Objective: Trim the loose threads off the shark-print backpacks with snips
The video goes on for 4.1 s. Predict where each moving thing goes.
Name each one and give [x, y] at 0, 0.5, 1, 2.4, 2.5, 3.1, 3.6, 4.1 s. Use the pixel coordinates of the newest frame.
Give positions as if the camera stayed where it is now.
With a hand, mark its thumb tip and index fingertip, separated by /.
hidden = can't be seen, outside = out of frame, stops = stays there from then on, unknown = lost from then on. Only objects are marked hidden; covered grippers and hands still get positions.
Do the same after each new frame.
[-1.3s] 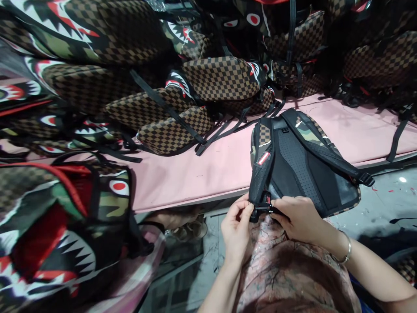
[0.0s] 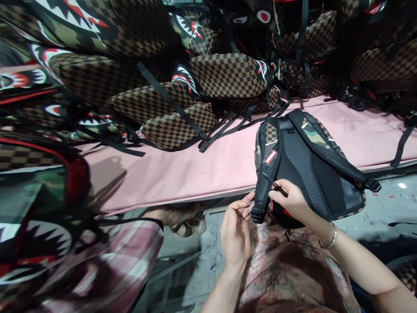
small black thread snips: [276, 186] [251, 178] [266, 193] [262, 195] [261, 194] [261, 196] [261, 200] [251, 209]
left hand: [235, 206]/[245, 205] [251, 204]/[246, 196] [252, 204]/[252, 199] [259, 215]/[246, 204] [259, 217]/[245, 205] [228, 214]/[233, 219] [228, 214]/[232, 214] [230, 214]/[234, 215]
right hand: [270, 191]/[273, 194] [251, 184]/[254, 185] [272, 194]/[267, 193] [253, 200]/[258, 205] [252, 199]/[256, 205] [251, 201]/[257, 208] [260, 203]/[259, 203] [253, 215]/[256, 214]

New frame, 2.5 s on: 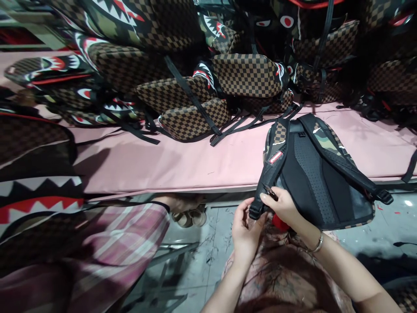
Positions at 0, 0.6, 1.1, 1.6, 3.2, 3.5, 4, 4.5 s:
small black thread snips: [270, 192] [270, 194] [270, 197] [261, 205] [271, 197] [282, 210] [277, 210] [273, 217]
left hand: [267, 214]/[254, 201] [238, 207]/[241, 213] [238, 207]/[241, 208] [239, 208]/[243, 209] [183, 247]/[189, 240] [262, 227]/[268, 233] [262, 229]/[263, 226] [256, 227]/[256, 218]
right hand: [261, 196]/[264, 202] [261, 197]/[265, 205] [269, 201]/[268, 200] [261, 211]/[265, 210] [269, 202]/[268, 190] [275, 213]/[273, 213] [266, 217]/[265, 222] [274, 220]/[268, 215]

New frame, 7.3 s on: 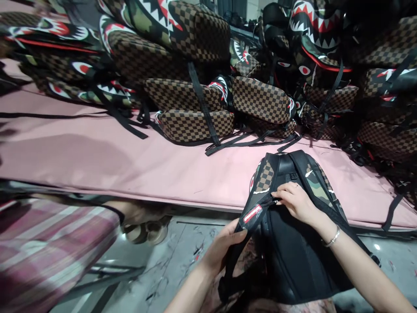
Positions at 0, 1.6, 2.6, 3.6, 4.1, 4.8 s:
checkered and camo shark-print backpack with black padded back: [303, 224] [285, 224] hidden [305, 227] [306, 224] [306, 222]
small black thread snips: [275, 201] [266, 200] [267, 209] [309, 202] [282, 213] [289, 229]
left hand: [250, 232]/[255, 223] [246, 230]/[255, 214] unknown
right hand: [278, 200]/[273, 197] [272, 200]/[265, 198] [271, 212]/[264, 210] [306, 203]/[304, 208] [277, 210]/[276, 214] [285, 232]/[287, 232]

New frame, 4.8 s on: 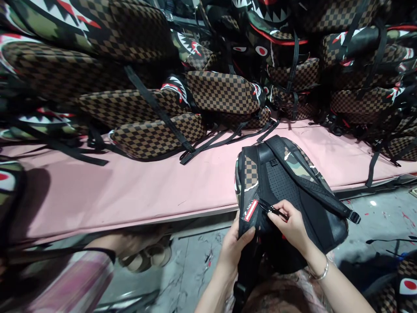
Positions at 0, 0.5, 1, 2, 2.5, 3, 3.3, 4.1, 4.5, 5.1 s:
checkered and camo shark-print backpack with black padded back: [288, 200] [287, 200] [282, 203] [277, 203] [276, 205] [279, 204] [281, 203] [289, 205] [289, 203] [296, 202]
small black thread snips: [274, 210] [272, 204] [262, 194] [251, 192] [242, 204] [256, 223] [255, 223] [254, 209] [235, 203] [248, 242]
left hand: [256, 226]/[255, 211] [254, 229]/[253, 215] [238, 232]/[236, 209] [234, 234]/[235, 207] [235, 233]/[236, 206] [241, 228]/[242, 202] [247, 228]/[245, 201] [211, 242]/[214, 249] [171, 285]/[181, 280] [216, 247]/[216, 244]
right hand: [270, 215]/[273, 214] [269, 207]/[272, 208] [262, 200]/[263, 196] [250, 202]/[252, 197] [241, 212]/[242, 209] [262, 228]/[258, 222] [260, 228]/[255, 220] [243, 220]/[252, 226] [223, 214]/[233, 219] [239, 248]/[239, 253]

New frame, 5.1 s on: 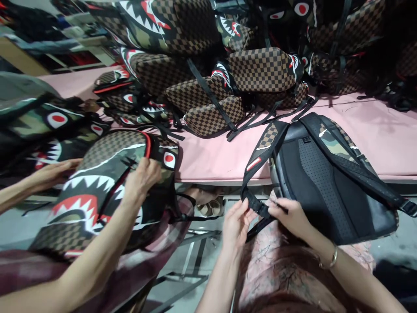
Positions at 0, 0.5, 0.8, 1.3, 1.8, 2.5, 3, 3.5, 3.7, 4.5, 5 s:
small black thread snips: [278, 204] [271, 203] [266, 200] [268, 203] [276, 208] [282, 218] [285, 214] [286, 217] [285, 216] [285, 214] [282, 212]
left hand: [252, 201]/[252, 200] [244, 197]/[246, 199] [239, 209]/[235, 200] [260, 218]/[259, 213] [257, 212]/[254, 219] [260, 209]/[257, 213] [258, 207]/[256, 214] [263, 211]/[261, 211] [264, 211]/[263, 212] stops
right hand: [270, 207]/[270, 212] [265, 211]/[266, 214] [260, 208]/[262, 212] [263, 208]/[266, 217] [269, 212]/[269, 216] [282, 222]/[277, 211] [282, 219]/[279, 212] [283, 221]/[281, 220] [281, 221]/[281, 218] [283, 218]/[282, 218] [278, 216]/[278, 217]

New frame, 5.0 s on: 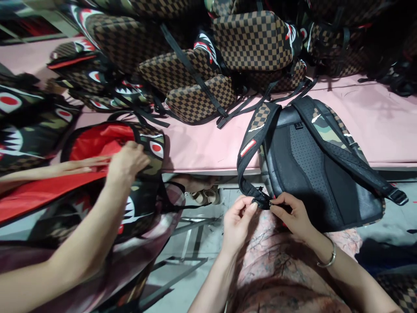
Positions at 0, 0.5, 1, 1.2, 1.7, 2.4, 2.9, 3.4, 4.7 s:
checkered and camo shark-print backpack with black padded back: [319, 164] [314, 167] [312, 167] [311, 167] [309, 167] [309, 168] [310, 166] [310, 165] [310, 171]
small black thread snips: [275, 204] [275, 197] [288, 177] [281, 173] [279, 171] [289, 174] [285, 181] [322, 193] [343, 207]
left hand: [257, 204]/[258, 206] [240, 198]/[237, 205] [264, 182]/[266, 176] [270, 171]/[273, 167] [269, 169]/[273, 170] [277, 182]/[278, 179] unknown
right hand: [272, 208]/[271, 208] [279, 201]/[279, 201] [293, 179]/[293, 181] [285, 175]/[287, 176] [283, 171]/[283, 171] [291, 176]/[295, 175] [289, 184]/[291, 183] [329, 199]/[326, 195] [345, 214]/[344, 204]

